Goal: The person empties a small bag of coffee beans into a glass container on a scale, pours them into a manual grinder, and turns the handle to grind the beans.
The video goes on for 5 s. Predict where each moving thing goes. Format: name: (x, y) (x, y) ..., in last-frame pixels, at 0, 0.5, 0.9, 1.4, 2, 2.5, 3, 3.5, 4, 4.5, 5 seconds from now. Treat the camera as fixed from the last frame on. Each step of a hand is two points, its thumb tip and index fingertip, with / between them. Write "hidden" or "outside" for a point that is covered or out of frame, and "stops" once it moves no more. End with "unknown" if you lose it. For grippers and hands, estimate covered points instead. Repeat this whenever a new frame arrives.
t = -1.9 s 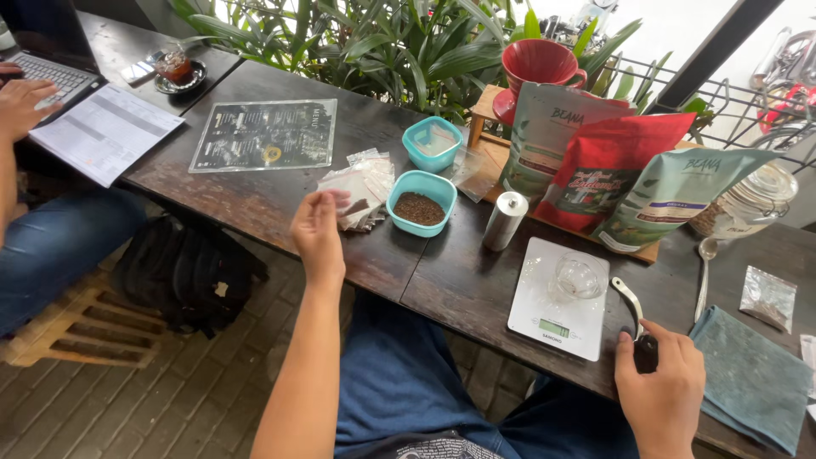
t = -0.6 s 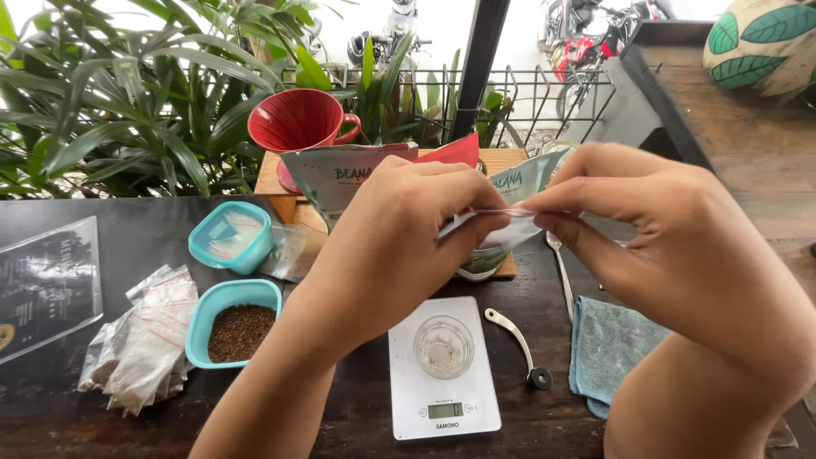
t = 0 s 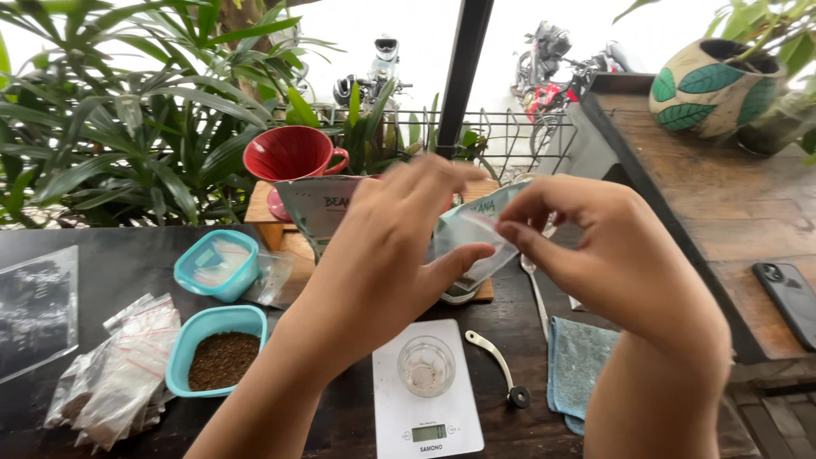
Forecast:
small clear zip bag: (477, 247) (473, 257) (460, 244) (464, 256) (464, 275) (455, 277) (453, 252) (436, 292) (453, 261) (468, 298) (464, 303)
left hand: (499, 249)/(482, 184) (477, 227)/(440, 271) (456, 234)/(435, 271) (463, 241)/(449, 284) (454, 243)/(421, 287) (455, 237)/(446, 283) (441, 254)/(401, 273) (431, 271)/(392, 297) (463, 286)/(469, 243) (465, 269)/(474, 258) (460, 273)/(435, 277)
right hand: (498, 234)/(498, 241) (466, 230)/(480, 245) (462, 245)/(476, 256) (463, 249)/(469, 270) (458, 251)/(464, 277) (455, 247)/(456, 265) (464, 250)/(479, 272) (496, 276)/(448, 287) (486, 262)/(483, 265) (494, 275)/(485, 271) (510, 290)/(502, 286)

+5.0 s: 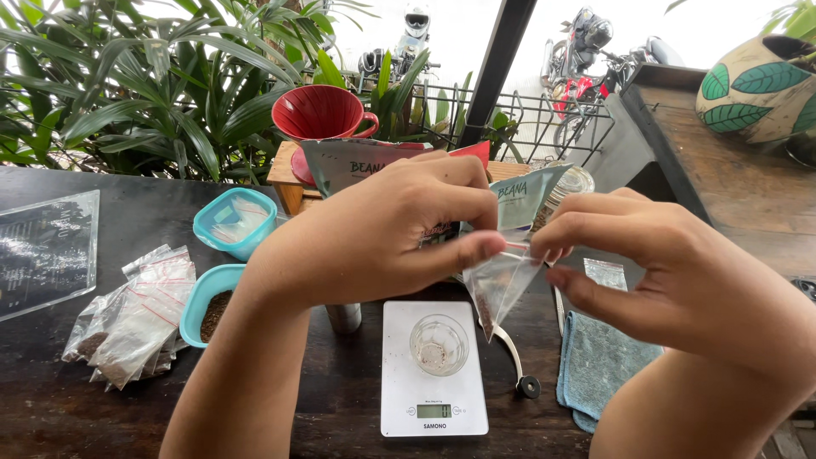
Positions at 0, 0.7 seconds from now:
small clear zip bag: (500, 283) (519, 175)
left hand: (506, 247)/(473, 252) (511, 185)/(495, 189)
right hand: (548, 275)/(539, 270) (519, 196)/(497, 128)

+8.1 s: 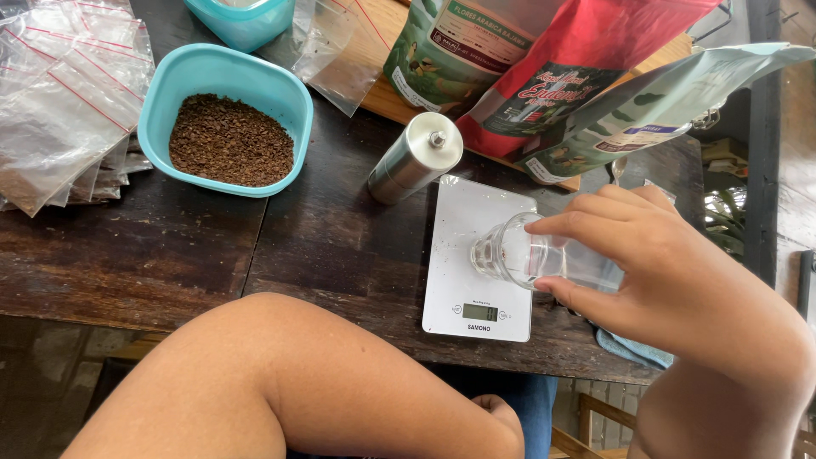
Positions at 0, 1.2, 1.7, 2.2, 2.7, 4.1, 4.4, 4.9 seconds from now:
small clear zip bag: (580, 261) (641, 247) (614, 253) stops
steel manual coffee grinder body: (411, 163) (411, 163) (411, 163) (411, 163) (411, 163) (550, 122) (543, 112) (546, 106)
round metal grinder lid: (435, 140) (435, 140) (435, 140) (435, 140) (435, 140) (652, 184) (572, 201) (573, 207)
right hand: (539, 290)/(529, 241) (643, 223)/(639, 217) (601, 221)/(623, 200) (606, 217)/(620, 205) (622, 212)/(637, 210) (660, 206)/(670, 148) (566, 228)/(581, 207) (558, 232)/(562, 213)

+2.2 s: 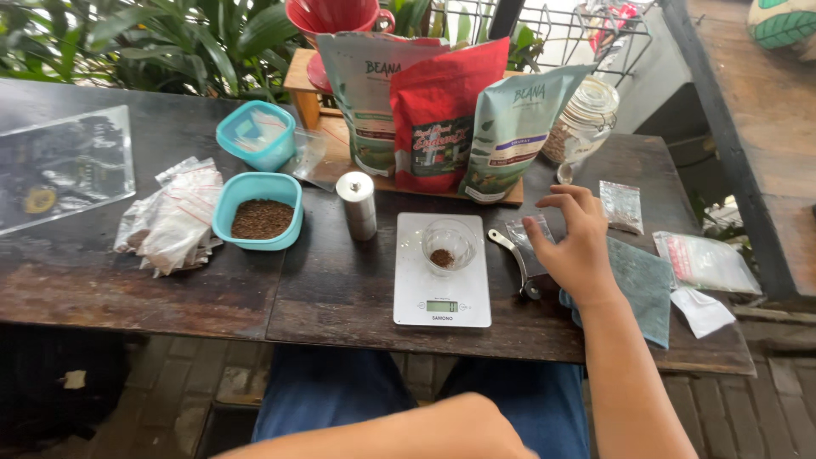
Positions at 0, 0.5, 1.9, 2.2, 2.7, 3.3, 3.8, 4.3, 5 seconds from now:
small clear glass: (447, 247) (447, 247) (447, 247) (447, 247) (447, 247) (447, 247) (491, 206) (526, 149) (558, 105)
steel manual coffee grinder body: (358, 209) (358, 209) (419, 167) (414, 163) (413, 159) (407, 154) (413, 161) (433, 187) (431, 193)
round metal grinder lid: (354, 186) (354, 186) (513, 185) (487, 213) (489, 217) (454, 214) stops
left hand: (497, 457)/outside (371, 215)/(321, 174) (434, 177)/(421, 143) (429, 173)/(412, 139) (430, 167)/(412, 134) (419, 167)/(395, 129) (417, 178)/(406, 143) (433, 208)/(426, 159) (433, 214)/(424, 168)
right hand: (527, 220)/(539, 209) (533, 213)/(543, 208) (509, 196)/(505, 160) (475, 231)/(487, 215) (475, 236)/(473, 222) (450, 280)/(432, 205) (488, 240)/(474, 166) (529, 170)/(505, 93) (550, 154)/(531, 68)

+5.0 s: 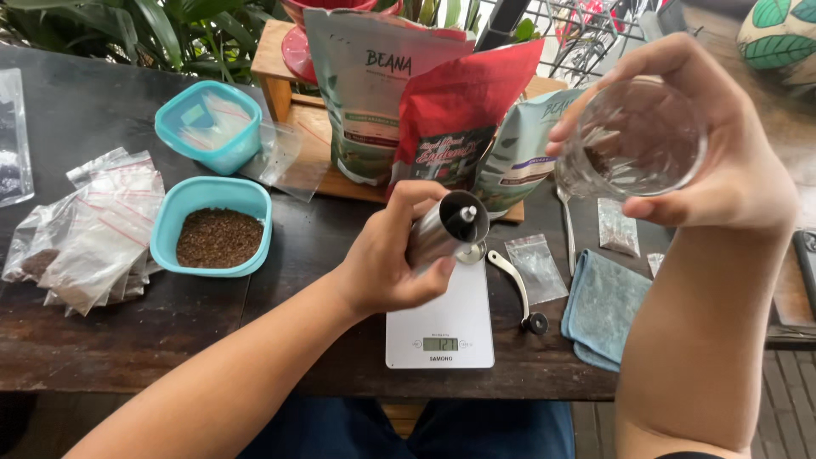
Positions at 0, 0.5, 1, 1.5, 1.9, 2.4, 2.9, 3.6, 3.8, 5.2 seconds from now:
small clear glass: (627, 143) (538, 213) (561, 241) (554, 251) (549, 251) (544, 243) (544, 253) (542, 244) (543, 243) (534, 242)
steel manual coffee grinder body: (446, 229) (449, 248) (471, 264) (473, 269) (471, 267) (467, 262) (471, 263) (468, 260) stops
left hand: (452, 260)/(443, 202) (445, 280)/(453, 216) (465, 301)/(471, 235) (468, 305)/(476, 243) (467, 301)/(474, 241) (466, 296)/(472, 234) (467, 297)/(476, 238) (464, 294)/(471, 233) stops
right hand: (629, 214)/(611, 95) (534, 264)/(502, 177) (564, 284)/(528, 199) (546, 287)/(513, 211) (542, 296)/(508, 210) (534, 287)/(510, 202) (540, 296)/(511, 219) (528, 294)/(508, 209) (527, 296)/(509, 209) (525, 295)/(500, 208)

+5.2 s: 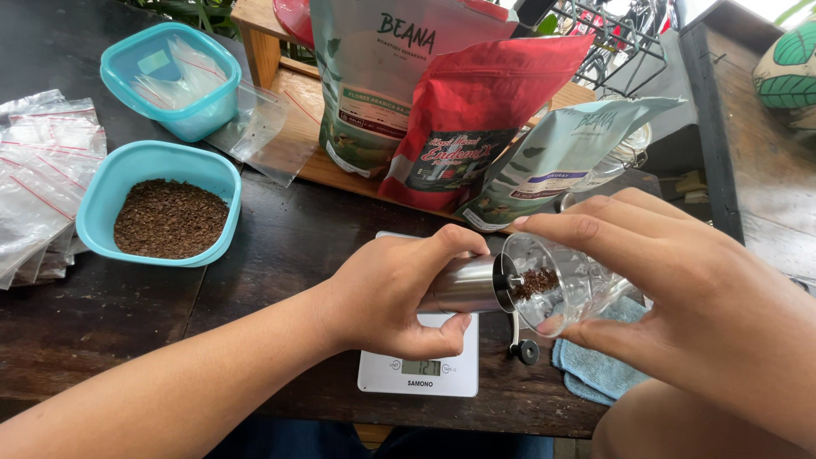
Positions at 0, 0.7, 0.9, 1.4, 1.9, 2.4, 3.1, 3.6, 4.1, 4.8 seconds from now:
small clear glass: (558, 282) (558, 280) (556, 282) (555, 284) (558, 281) (555, 239) (452, 310) (446, 301) stops
steel manual coffee grinder body: (467, 284) (467, 282) (467, 283) (468, 283) (468, 282) (452, 252) (407, 191) (420, 193) (422, 193) (439, 221)
round metal grinder lid: hidden hidden hidden hidden hidden hidden (457, 272) (457, 272) (464, 262) (511, 228)
left hand: (462, 324)/(477, 254) (461, 323)/(477, 254) (462, 323)/(476, 254) (463, 320)/(478, 254) (463, 320)/(476, 252) (450, 289)/(458, 222) (410, 225)/(402, 165) (423, 234)/(415, 166) (423, 235)/(419, 165) (436, 256)/(445, 187)
right hand: (538, 342)/(522, 234) (534, 339)/(520, 231) (534, 339)/(519, 234) (537, 331)/(511, 235) (537, 337)/(512, 231) (530, 306)/(547, 198) (435, 343)/(483, 256) (480, 324)/(492, 251) (466, 295)/(465, 281) (494, 268)/(536, 231)

